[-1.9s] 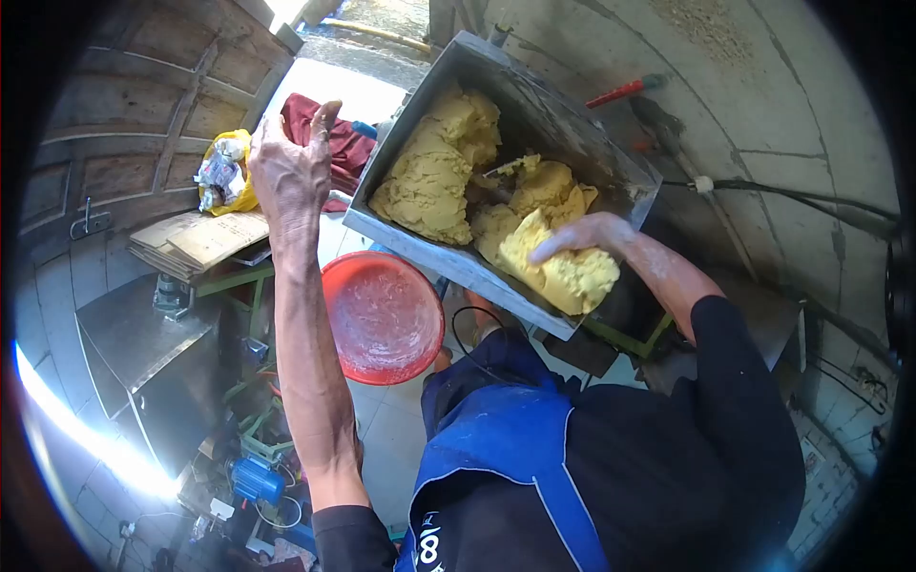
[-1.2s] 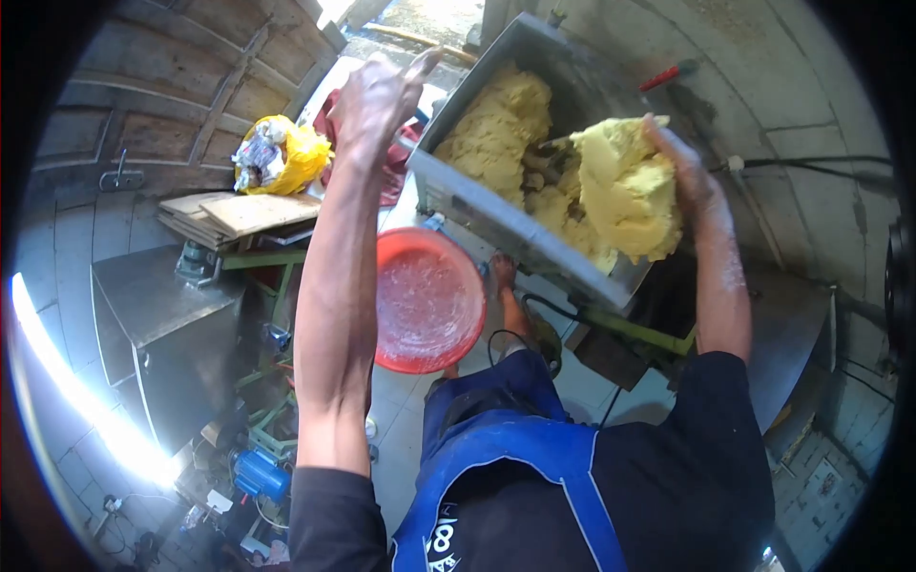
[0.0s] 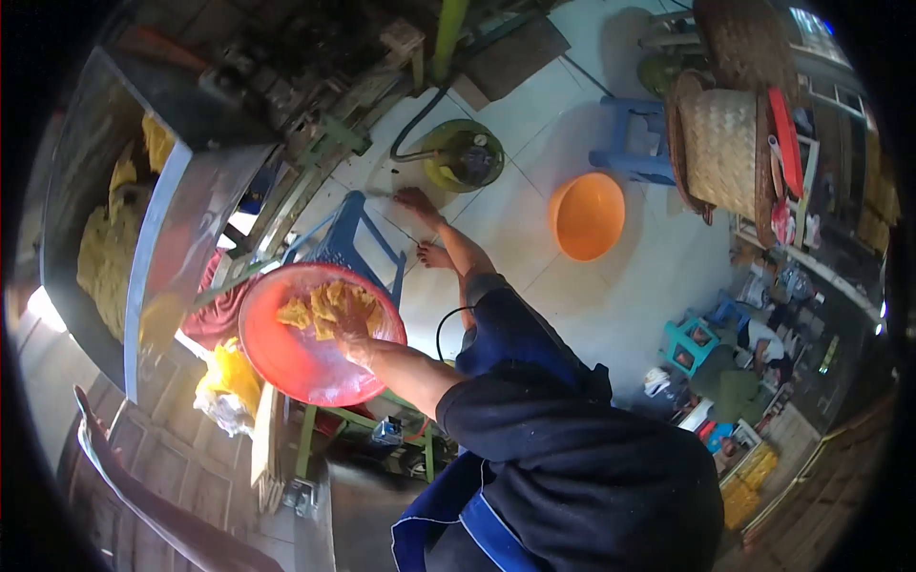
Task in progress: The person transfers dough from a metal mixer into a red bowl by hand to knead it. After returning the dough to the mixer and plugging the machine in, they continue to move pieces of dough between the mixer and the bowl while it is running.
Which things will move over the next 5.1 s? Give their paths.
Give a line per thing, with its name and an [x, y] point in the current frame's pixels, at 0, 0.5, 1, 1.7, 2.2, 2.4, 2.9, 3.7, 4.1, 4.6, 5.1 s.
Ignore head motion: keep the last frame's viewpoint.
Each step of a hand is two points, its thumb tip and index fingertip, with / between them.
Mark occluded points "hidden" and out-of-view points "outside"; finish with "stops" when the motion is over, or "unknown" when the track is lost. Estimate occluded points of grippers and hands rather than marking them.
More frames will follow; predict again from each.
lump of yellow dough: [113, 265] [113, 265] [113, 265] [119, 315] [147, 280] [168, 183] [178, 171] stops
left hand: [81, 402]/[96, 411] [85, 411]/[87, 401] [62, 405]/[87, 421] [66, 405]/[86, 429] [63, 403]/[80, 437] [62, 402]/[81, 434] [65, 403]/[86, 434] stops
right hand: [393, 285]/[383, 269] [299, 367]/[281, 343] [92, 368]/[78, 315] [116, 365]/[95, 335] [124, 352]/[143, 324] [137, 198]/[160, 190] [69, 300]/[62, 279] [92, 290]/[83, 244] [116, 313]/[97, 264] [114, 278]/[99, 276] [115, 184]/[125, 152]

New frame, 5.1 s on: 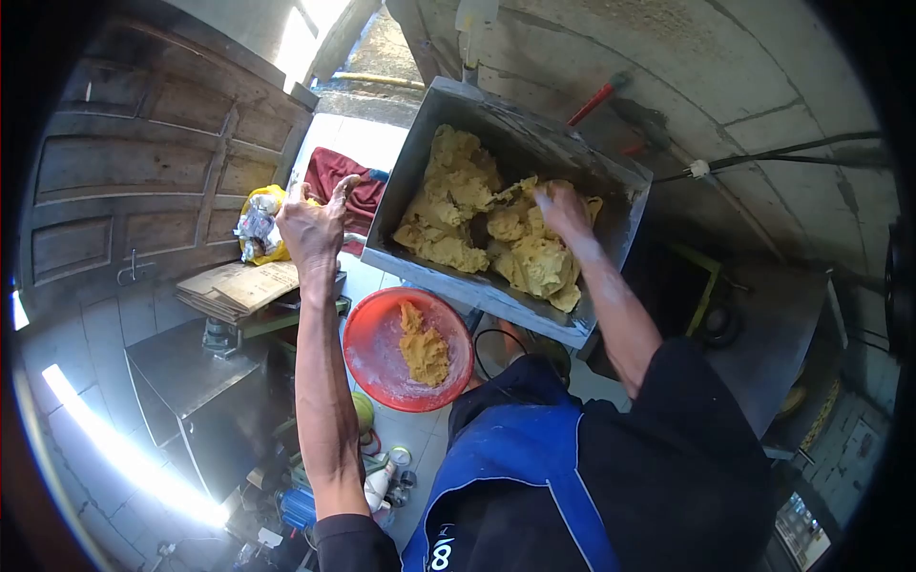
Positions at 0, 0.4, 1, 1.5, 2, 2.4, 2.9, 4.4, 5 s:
lump of yellow dough: [538, 265] [538, 265] [538, 265] [538, 265] [539, 261] [538, 268] [559, 281] stops
left hand: [358, 180]/[315, 194] [355, 177]/[314, 194] [357, 179]/[313, 192] [353, 179]/[314, 193] [348, 176]/[310, 192] [344, 178]/[310, 199] [353, 183]/[314, 200] [346, 188]/[317, 206] [276, 289]/[283, 279]
right hand: [528, 202]/[545, 192] [480, 229]/[485, 224] [489, 205]/[492, 202] [545, 228]/[546, 221] [551, 234]/[551, 229] [541, 261]/[555, 253] [710, 176]/[710, 173] unknown

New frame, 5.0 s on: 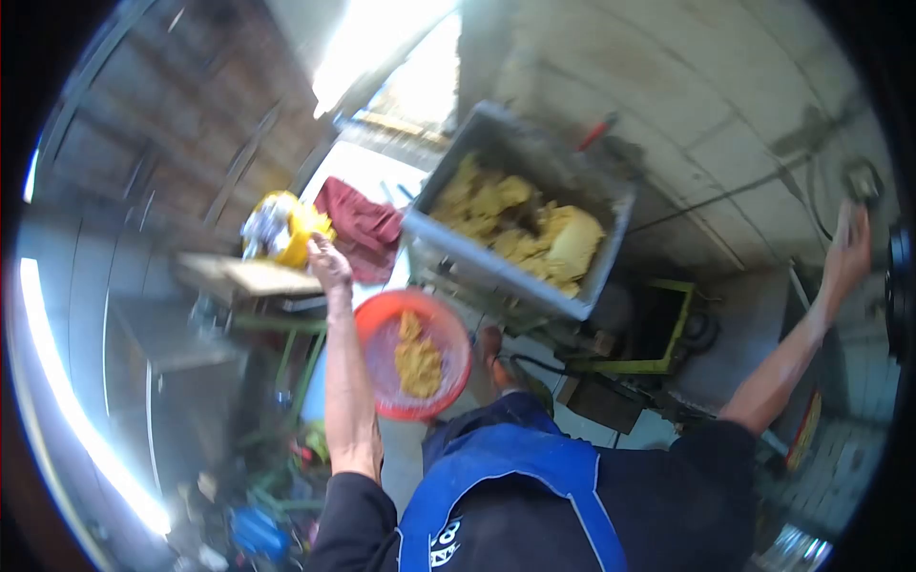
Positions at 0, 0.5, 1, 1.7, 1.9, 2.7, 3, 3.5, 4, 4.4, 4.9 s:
lump of yellow dough: [418, 363] [416, 365] [402, 363] [413, 360] [405, 366] [403, 363] [392, 361] [393, 357] [399, 358] [401, 355] [411, 352]
left hand: [316, 231]/[317, 235] [349, 393]/[362, 401] [361, 388]/[363, 392] [349, 366]/[349, 369] [348, 358]/[348, 361] [354, 385]/[359, 385] [359, 377]/[360, 378] [373, 392]/[382, 393] [378, 395]/[386, 397] [366, 385]/[374, 393] [349, 374]/[358, 385]
right hand: [847, 207]/[861, 206] [415, 390]/[407, 369] [374, 386]/[379, 372] [418, 387]/[420, 385] [396, 396]/[397, 394] [433, 397]/[430, 393] [391, 404]/[381, 393] [395, 411]/[390, 401] [407, 410]/[399, 403] [402, 421]/[395, 402] [387, 404]/[393, 397]

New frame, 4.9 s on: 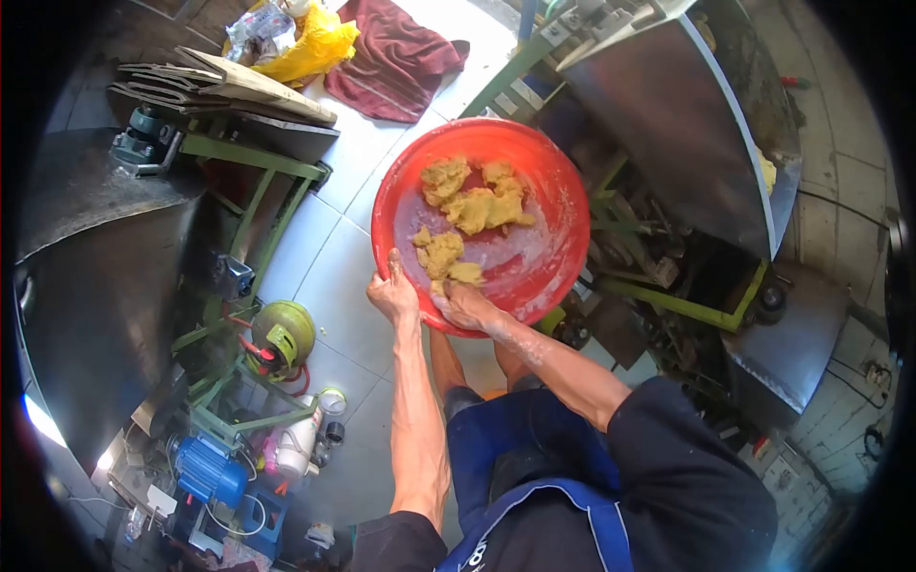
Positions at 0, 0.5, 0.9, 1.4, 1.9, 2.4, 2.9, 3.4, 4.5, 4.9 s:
red plastic bowl: [479, 227] [477, 224] [478, 229] [477, 228] [484, 231] [484, 224] [488, 224] [494, 224] [501, 235] [505, 237]
lump of yellow dough: [467, 223] [456, 214] [473, 250] [477, 249] [448, 239] [484, 253] [521, 231] [511, 251] [515, 249] [525, 235]
left hand: [392, 245]/[400, 266] [395, 250]/[394, 260] [394, 243]/[394, 264] [387, 234]/[384, 254] [400, 248]/[395, 251] [394, 231]/[395, 242] [398, 230]/[397, 233] [406, 219]/[406, 224] [396, 260]/[411, 251] [418, 290]/[425, 285]
right hand: [432, 300]/[436, 289] [411, 252]/[421, 223] [427, 269]/[431, 248] [479, 271]/[471, 252] [427, 264]/[409, 238] [468, 267]/[501, 244] [547, 271]/[537, 244] [552, 313]/[532, 294] [414, 200]/[419, 187] [460, 150]/[465, 147]

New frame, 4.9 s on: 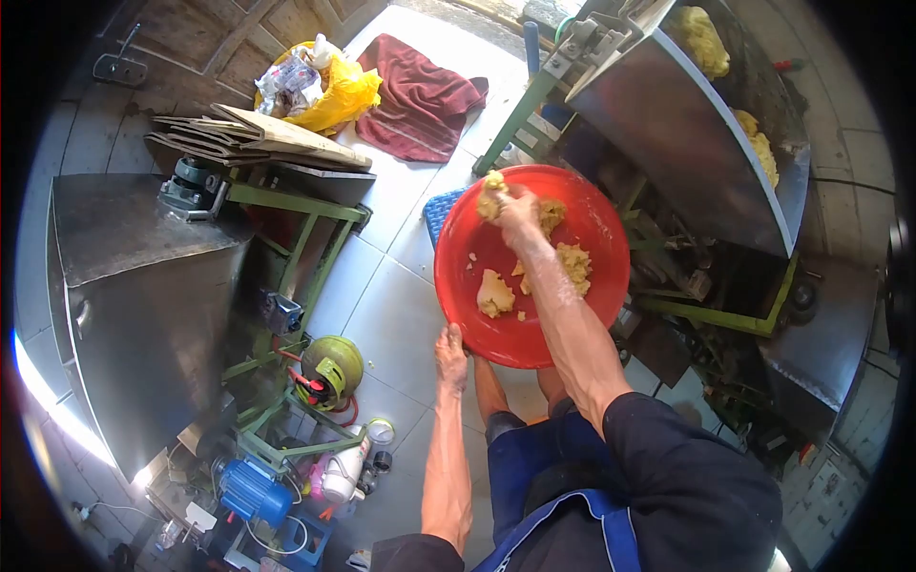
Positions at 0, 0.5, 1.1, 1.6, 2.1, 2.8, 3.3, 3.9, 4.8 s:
red plastic bowl: [532, 266] [538, 264] [536, 262] [542, 269] [547, 268] [515, 248] [513, 260] [509, 242] [504, 244]
lump of yellow dough: [550, 263] [558, 265] [554, 261] [564, 257] [564, 249] [518, 248] [505, 274] [495, 256] [479, 255]
left hand: [455, 320]/[462, 315] [472, 326]/[470, 317] [477, 328]/[475, 320] [482, 331]/[476, 324] [481, 316]/[474, 308] [457, 309]/[443, 310] [438, 297]/[426, 310] [450, 299]/[436, 295] [449, 310]/[440, 310]
right hand: [482, 189]/[488, 186] [461, 231]/[468, 220] [451, 290]/[464, 270] [453, 229]/[470, 225] [488, 215]/[499, 209] [457, 249]/[459, 228] [500, 286]/[505, 243] [464, 264]/[464, 233] [488, 310]/[473, 289]

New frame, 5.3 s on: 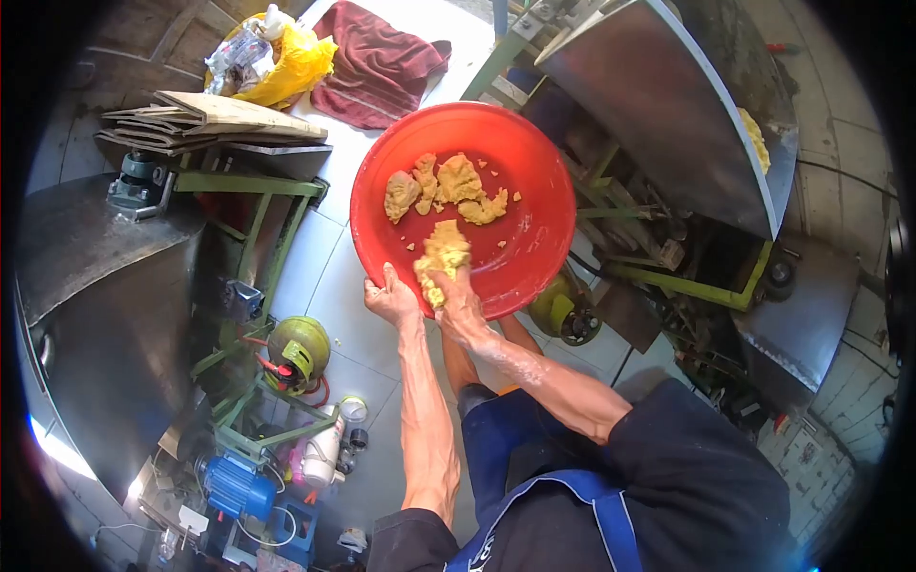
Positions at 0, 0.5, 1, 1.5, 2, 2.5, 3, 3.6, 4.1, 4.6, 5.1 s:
red plastic bowl: [464, 212] [459, 213] [461, 214] [464, 217] [467, 217] [471, 224] [472, 226] [486, 246] [490, 230] [513, 248] [547, 342]
lump of yellow dough: [447, 220] [453, 232] [460, 230] [459, 234] [440, 200] [480, 198] [443, 223] [492, 237] [468, 200] [478, 212] [557, 312]
left hand: [385, 263]/[382, 266] [377, 254]/[374, 252] [376, 252]/[372, 249] [379, 247]/[377, 249] [385, 252]/[383, 262] [388, 254]/[379, 263] [388, 248]/[379, 254] [397, 252]/[392, 271] [408, 257]/[401, 269] [435, 286]/[438, 310] [356, 453]/[370, 445]
right hand: [439, 295]/[433, 272] [443, 308]/[431, 291] [481, 303]/[468, 291] [474, 281]/[483, 256] [423, 226]/[410, 185] [500, 207]/[534, 171] [418, 252]/[405, 211] [472, 272]/[506, 235] [464, 194]/[484, 153] [460, 210]/[495, 165] [570, 315]/[543, 239]

